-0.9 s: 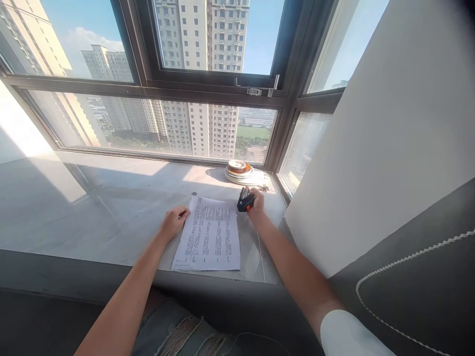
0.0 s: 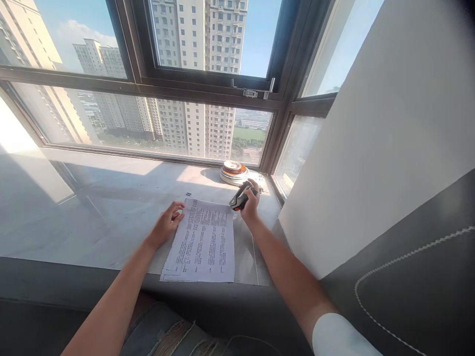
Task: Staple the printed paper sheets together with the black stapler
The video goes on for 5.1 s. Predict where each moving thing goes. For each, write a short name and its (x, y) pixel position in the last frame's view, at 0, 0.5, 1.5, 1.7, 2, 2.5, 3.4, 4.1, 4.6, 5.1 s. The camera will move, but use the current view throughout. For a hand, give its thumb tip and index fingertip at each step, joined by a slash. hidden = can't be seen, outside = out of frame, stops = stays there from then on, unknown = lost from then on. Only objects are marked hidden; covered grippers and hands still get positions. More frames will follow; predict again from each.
black stapler with orange button: (240, 197) (238, 197) (236, 216) (236, 216) (232, 212) (234, 213) (232, 213) (229, 213) (233, 211) (240, 208)
printed paper sheets: (202, 240) (197, 238) (194, 235) (196, 235) (194, 240) (192, 241) (192, 243) (192, 243) (192, 241) (193, 239)
left hand: (186, 214)/(187, 209) (180, 211)/(187, 210) (174, 213)/(181, 207) stops
right hand: (245, 192)/(248, 182) (238, 193)/(240, 181) (228, 215)/(227, 210) (227, 216)/(227, 213) (222, 215)/(222, 211) (230, 199)/(233, 209) (226, 201)/(230, 209) (222, 203)/(226, 210) (223, 208)/(223, 213) (239, 195)/(240, 204)

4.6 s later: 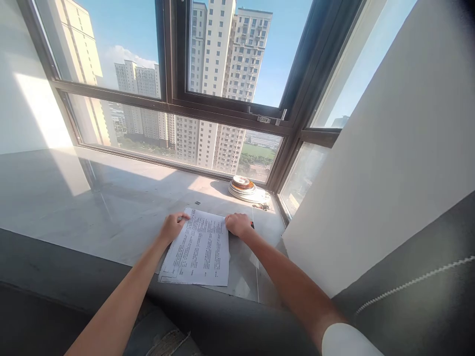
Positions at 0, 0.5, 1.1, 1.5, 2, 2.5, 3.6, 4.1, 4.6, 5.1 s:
black stapler with orange button: (239, 224) (245, 222) (247, 208) (217, 229) (222, 234) (221, 232) (221, 233) (220, 233) (215, 225) (214, 226)
printed paper sheets: (198, 248) (199, 247) (211, 247) (217, 246) stops
left hand: (185, 222)/(189, 221) (184, 221)/(189, 220) (200, 232)/(205, 226) (203, 230)/(207, 226) (202, 226)/(208, 226) (195, 220)/(200, 220) (192, 211)/(202, 219) (191, 210)/(200, 216) (196, 211)/(203, 216) (199, 225)/(204, 223)
right hand: (229, 220)/(228, 225) (246, 209)/(246, 218) (244, 208)/(246, 207) (213, 228)/(217, 225) (223, 211)/(219, 226) (225, 220)/(222, 227) (232, 239)/(227, 233) (220, 236)/(221, 224) (220, 231)/(210, 221) (221, 233)/(208, 225)

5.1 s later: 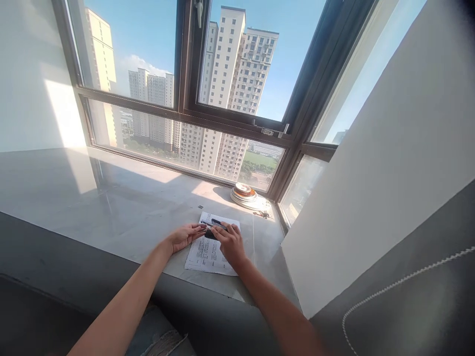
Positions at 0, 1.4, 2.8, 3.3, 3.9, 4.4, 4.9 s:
black stapler with orange button: (215, 229) (220, 237) stops
small strip of staples: hidden (242, 212) (252, 226) stops
left hand: (202, 228)/(206, 226) (198, 217)/(198, 226) (192, 219)/(197, 216) (191, 221)/(195, 221) (203, 224)/(208, 222) (208, 233)/(209, 232) (207, 235)/(210, 234)
right hand: (222, 236)/(210, 228) (243, 219)/(239, 219) (220, 239)/(218, 233) stops

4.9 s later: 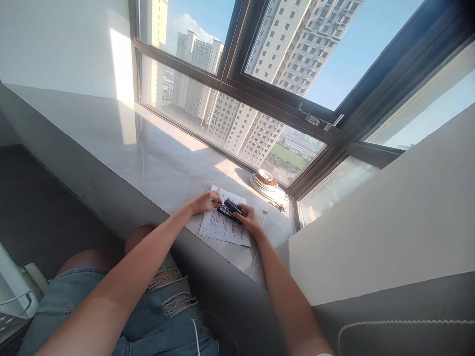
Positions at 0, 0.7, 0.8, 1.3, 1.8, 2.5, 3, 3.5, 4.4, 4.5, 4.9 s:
black stapler with orange button: (232, 210) (235, 210) (230, 211) (229, 217) (251, 232) (251, 232) (251, 232) (239, 212) (198, 186) (195, 187) (203, 201)
printed paper sheets: (226, 218) (226, 218) (226, 218) (226, 218) (248, 239) (251, 241) (251, 241) (238, 221) (196, 192) (192, 193) (200, 207)
left hand: (220, 206)/(223, 206) (219, 206)/(222, 202) (219, 210)/(223, 202) (214, 193)/(215, 191) (206, 186)/(207, 188) (217, 189)/(222, 183) (183, 166)/(186, 161) (205, 187)/(210, 183) (168, 151)/(170, 155) stops
right hand: (233, 212)/(231, 208) (239, 210)/(237, 205) (235, 212)/(233, 207) (232, 221)/(234, 216) (262, 213)/(261, 210) (256, 214)/(258, 208) (254, 209)/(256, 205) (241, 198)/(244, 194) (204, 177)/(208, 171) (204, 179)/(208, 172) (213, 190)/(214, 187)

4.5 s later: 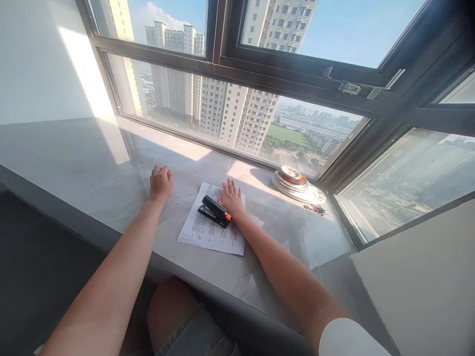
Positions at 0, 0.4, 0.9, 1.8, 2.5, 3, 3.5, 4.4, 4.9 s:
black stapler with orange button: (215, 212) (230, 229) (270, 237) (275, 240) stops
printed paper sheets: (213, 220) (229, 239) (267, 247) (273, 248) stops
left hand: (170, 172)/(173, 175) (171, 173)/(174, 176) (190, 188)/(189, 193) (201, 223)/(199, 232) unknown
right hand: (221, 196)/(223, 185) (237, 209)/(236, 204) (275, 217)/(273, 212) (288, 222)/(283, 215) (353, 315)/(349, 317) (357, 318)/(356, 326) (357, 319)/(357, 329) (359, 323)/(356, 330) (358, 323)/(356, 330)

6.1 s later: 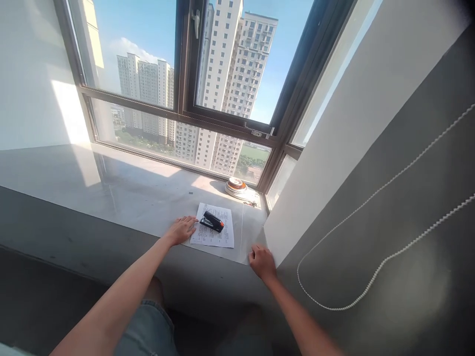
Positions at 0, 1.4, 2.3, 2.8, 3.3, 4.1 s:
black stapler with orange button: (212, 222) (214, 222) (244, 226) (241, 230) (240, 232) (237, 234)
printed paper sheets: (213, 226) (212, 229) (213, 230) (209, 233) (207, 231) (203, 234)
left hand: (196, 229)/(200, 223) (194, 231)/(199, 225) (201, 241)/(205, 233) (198, 231)/(201, 221) (196, 227)/(198, 220) (189, 243)/(188, 246)
right hand: (255, 253)/(254, 258) (220, 228)/(217, 218) (247, 231)/(248, 220) (245, 233)/(242, 223) (240, 229)/(234, 220) (238, 237)/(230, 229)

